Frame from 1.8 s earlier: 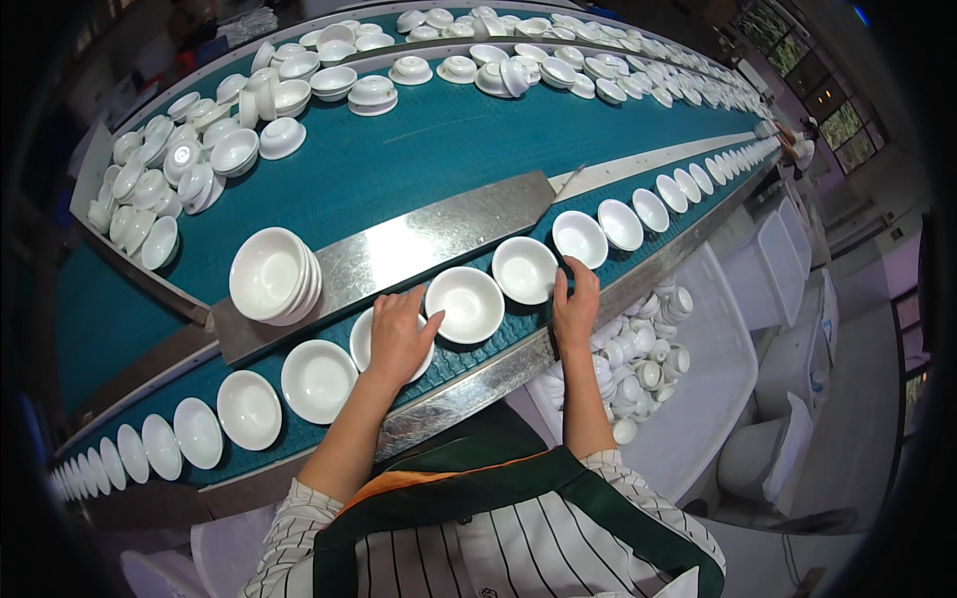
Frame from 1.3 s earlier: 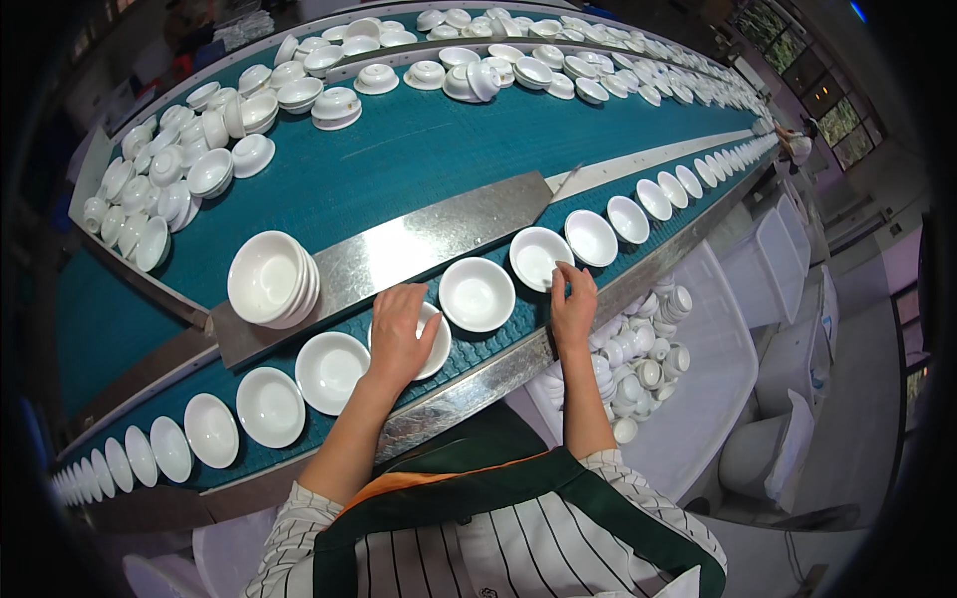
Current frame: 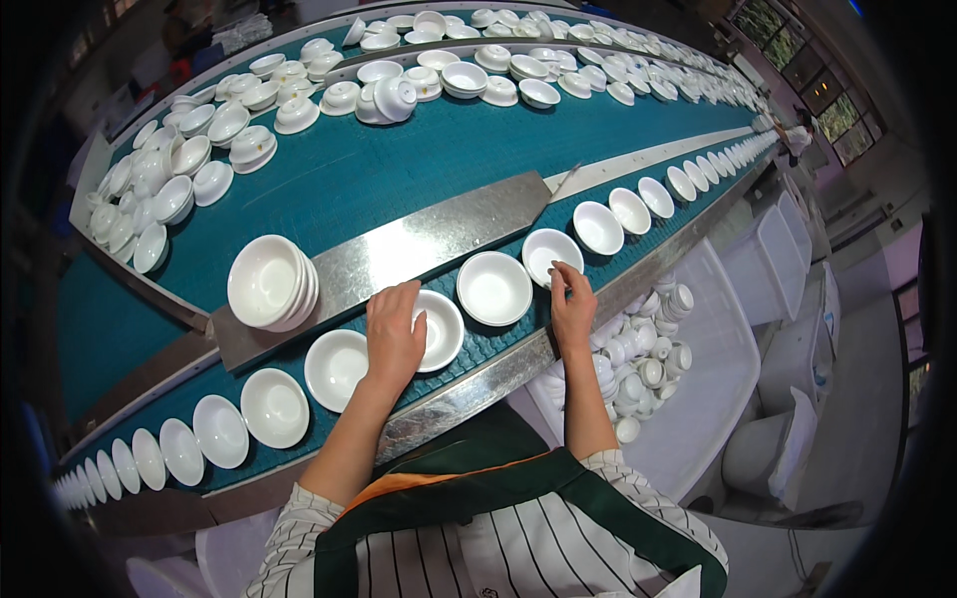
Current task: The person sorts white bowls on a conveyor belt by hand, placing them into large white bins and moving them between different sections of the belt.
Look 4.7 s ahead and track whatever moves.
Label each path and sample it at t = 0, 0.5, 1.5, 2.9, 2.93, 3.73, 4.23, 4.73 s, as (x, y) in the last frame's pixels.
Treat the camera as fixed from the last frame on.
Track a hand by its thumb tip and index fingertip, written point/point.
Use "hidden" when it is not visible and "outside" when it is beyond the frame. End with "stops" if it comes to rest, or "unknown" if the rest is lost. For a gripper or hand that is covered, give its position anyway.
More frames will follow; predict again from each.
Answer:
left hand: (419, 316)/(416, 286) (457, 301)/(448, 277) (546, 256)/(539, 228) (625, 213)/(618, 197) (626, 212)/(620, 196) (655, 203)/(648, 186) (644, 194)/(640, 182) (661, 193)/(655, 179)
right hand: (556, 274)/(557, 263) (593, 255)/(594, 245) (628, 230)/(631, 220) (667, 204)/(667, 198) (669, 202)/(670, 196) (682, 194)/(681, 191) (698, 186)/(699, 180) (707, 181)/(707, 177)

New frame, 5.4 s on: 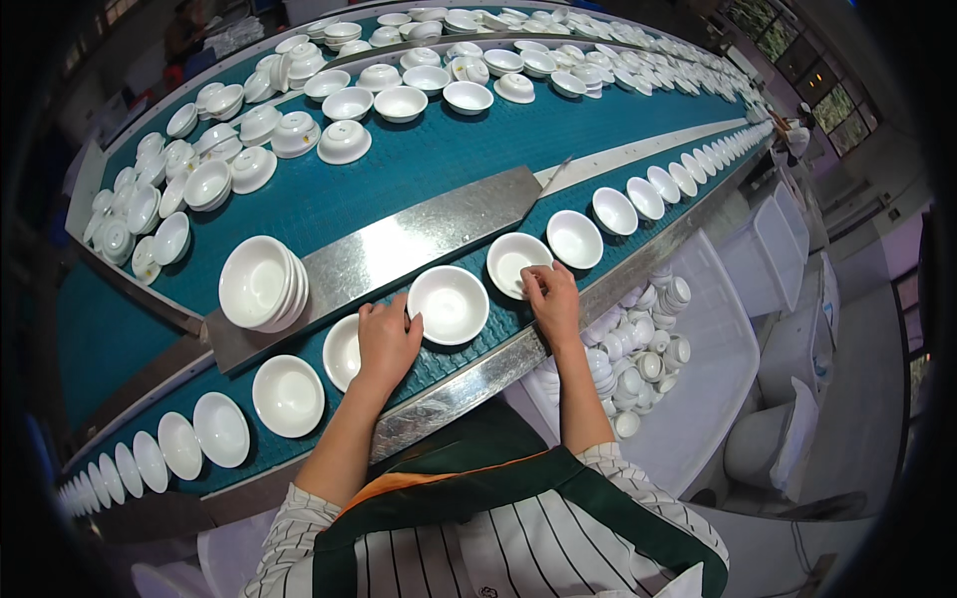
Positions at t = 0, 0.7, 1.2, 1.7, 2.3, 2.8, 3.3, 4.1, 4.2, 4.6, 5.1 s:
left hand: (419, 321)/(408, 299) (491, 293)/(480, 262) (525, 266)/(512, 239) (545, 248)/(537, 221) (566, 234)/(562, 211) (600, 225)/(593, 204) (637, 215)/(623, 192) (648, 199)/(641, 184) (643, 198)/(637, 183) (669, 188)/(658, 171) (672, 178)/(668, 162)
right hand: (527, 275)/(529, 271) (590, 244)/(590, 238) (609, 232)/(608, 229) (629, 220)/(631, 213) (654, 206)/(655, 199) (668, 196)/(668, 191) (679, 191)/(679, 185) (694, 181)/(692, 178) (696, 180)/(695, 177) stops

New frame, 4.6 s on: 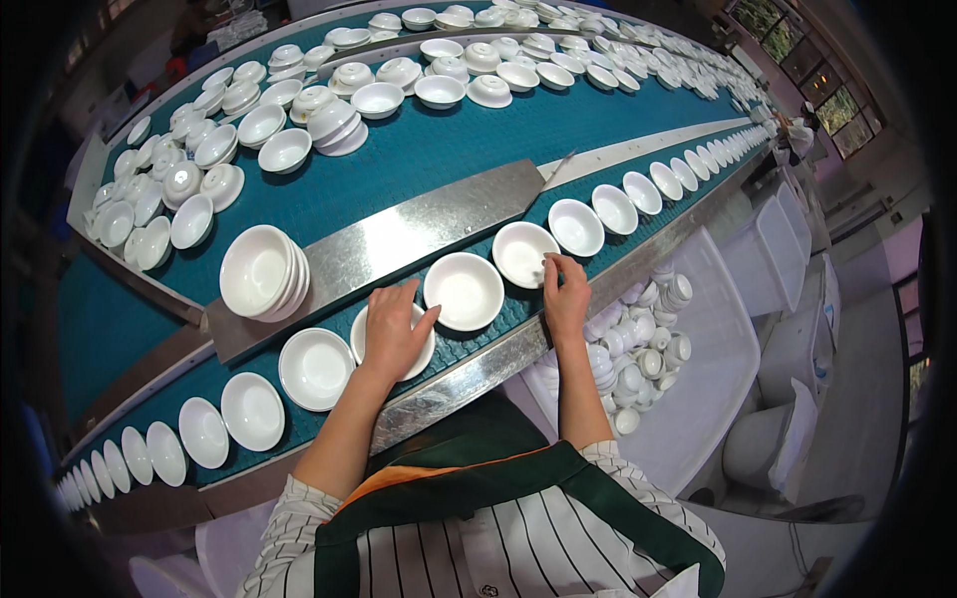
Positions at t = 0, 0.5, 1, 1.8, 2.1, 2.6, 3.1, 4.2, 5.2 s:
left hand: (434, 312)/(416, 280) (462, 283)/(452, 253) (491, 263)/(485, 235) (558, 235)/(551, 206) (571, 234)/(563, 208) (608, 219)/(596, 195) (612, 200)/(612, 179) (666, 179)/(666, 173) (686, 181)/(684, 176)
right hand: (550, 265)/(549, 259) (561, 256)/(565, 248) (594, 237)/(598, 229) (624, 222)/(626, 215) (649, 207)/(651, 200) (657, 201)/(656, 201) (677, 193)/(677, 187) (703, 179)/(703, 173) (615, 98)/(611, 97)

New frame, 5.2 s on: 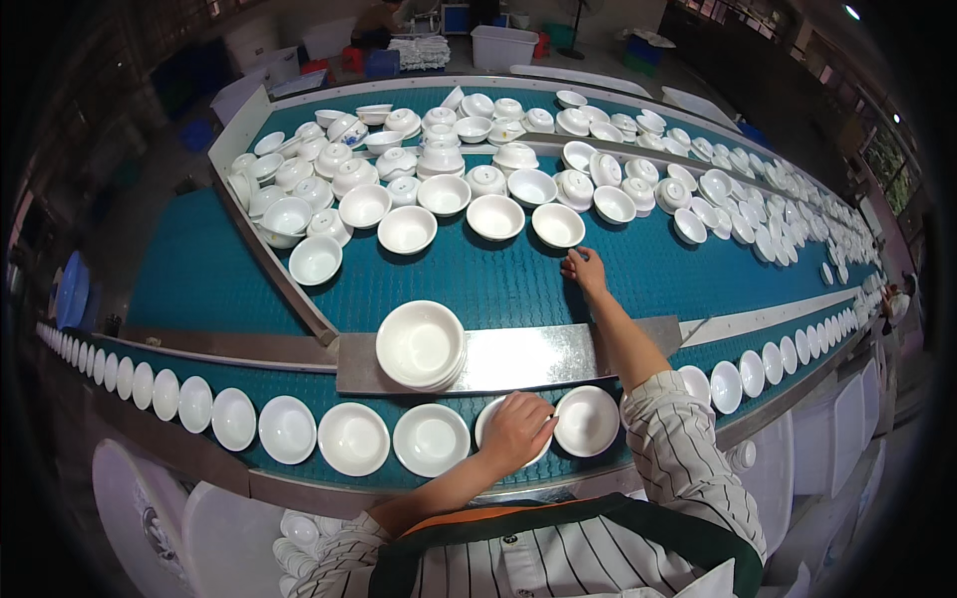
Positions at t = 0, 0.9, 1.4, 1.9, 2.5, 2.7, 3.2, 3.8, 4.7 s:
left hand: (553, 421)/(550, 413) (627, 406)/(623, 389) (634, 400)/(635, 379) (675, 389)/(671, 369) (732, 365)/(736, 340) (735, 366)/(732, 352) (749, 362)/(747, 348) (764, 353)/(764, 334) (799, 351)/(800, 331)
right hand: (568, 251)/(573, 248) (614, 308)/(607, 297) (701, 425)/(704, 407) (733, 406)/(733, 391) (771, 375)/(772, 361) (771, 377)/(770, 370) (781, 370)/(780, 364) (797, 368)/(797, 358) (818, 341)/(818, 331)

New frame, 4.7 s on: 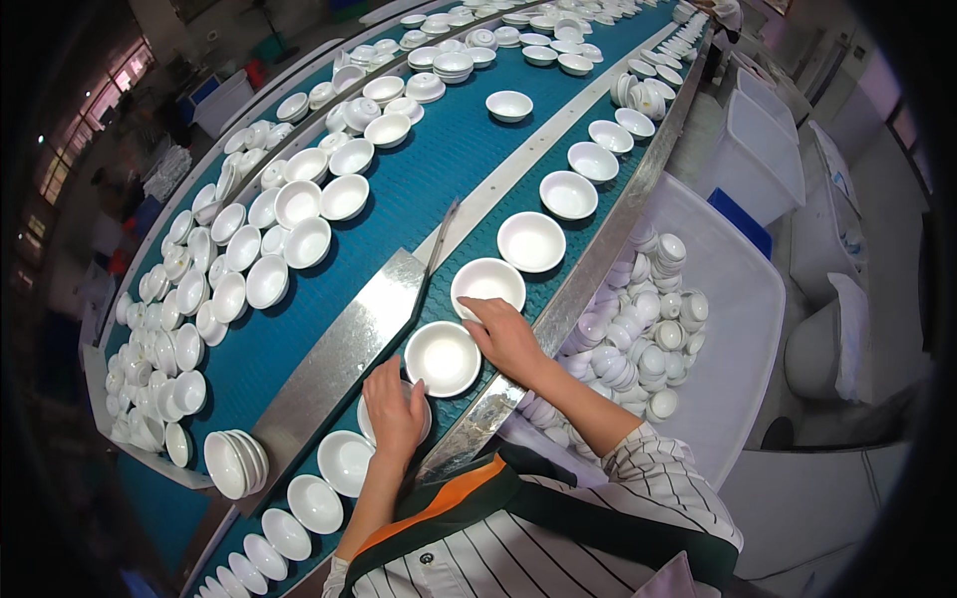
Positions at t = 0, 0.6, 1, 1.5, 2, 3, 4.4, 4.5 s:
white bowl: hidden (575, 194) (575, 194) (575, 194) (575, 194) (506, 240) (494, 229) (523, 195)
stack of white bowls: (646, 99) (646, 99) (646, 99) (646, 99) (646, 99) (646, 99) (585, 102) (462, 252)
left hand: (418, 385)/(396, 357) (428, 366)/(408, 333) (461, 328)/(442, 304) (488, 297)/(464, 273) (487, 294)/(467, 275) (531, 185)/(528, 183) (559, 120)/(538, 126) (562, 121)/(543, 126)
right hand: (467, 329)/(463, 304) (484, 338)/(474, 316) (519, 280)/(517, 264) (523, 315)/(512, 290) (624, 133)/(630, 121) (610, 139)/(598, 115) (615, 96)/(618, 91) (617, 95)/(619, 91)

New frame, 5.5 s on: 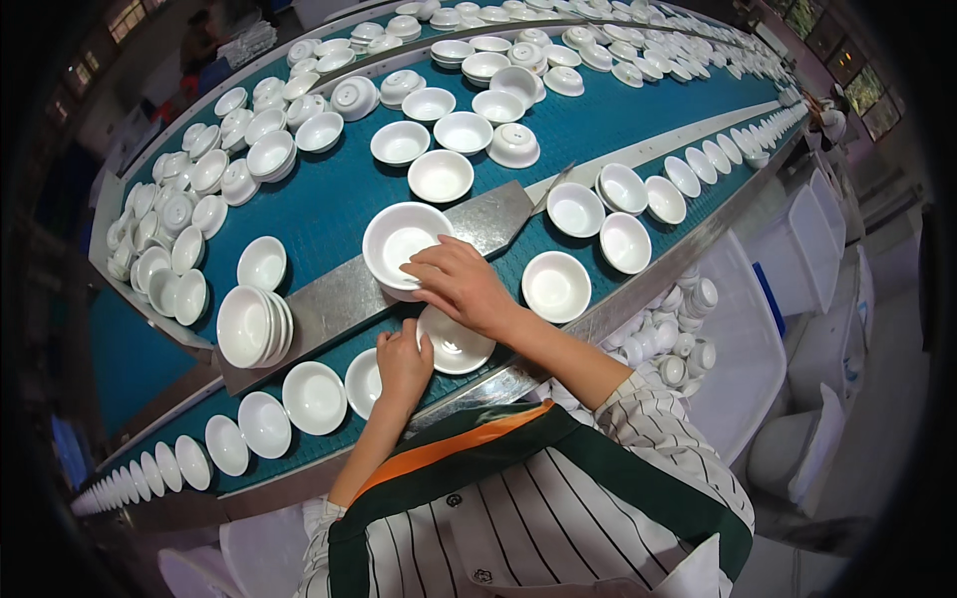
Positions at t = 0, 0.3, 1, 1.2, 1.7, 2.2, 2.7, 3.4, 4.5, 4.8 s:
stack of white bowls: (407, 245) (473, 214) stops
white bowl: (576, 209) (576, 209) (550, 179) (532, 194) stops
short stack of white bowls: (621, 190) (621, 190) (621, 190) (629, 180) (629, 135) (527, 173) stops
white bowl: (625, 242) (625, 242) (625, 242) (625, 242) (625, 242) (682, 207) (675, 169) (692, 189) stops
left hand: (425, 337)/(418, 326) (424, 334)/(413, 306) (485, 303)/(482, 282) (519, 284)/(512, 258) (597, 252)/(584, 241) (537, 275)/(528, 254) (584, 241)/(577, 219) (619, 221)/(614, 203) (671, 192)/(665, 173) (694, 180)/(690, 161)
right hand: (426, 291)/(417, 267) (569, 248)/(580, 219) (566, 206)/(570, 180) (605, 202)/(616, 183) (625, 154)/(626, 146) (670, 211)/(675, 199) (663, 195)/(669, 170) (690, 209)/(689, 199) (717, 186)/(715, 175) (743, 170)/(744, 164)

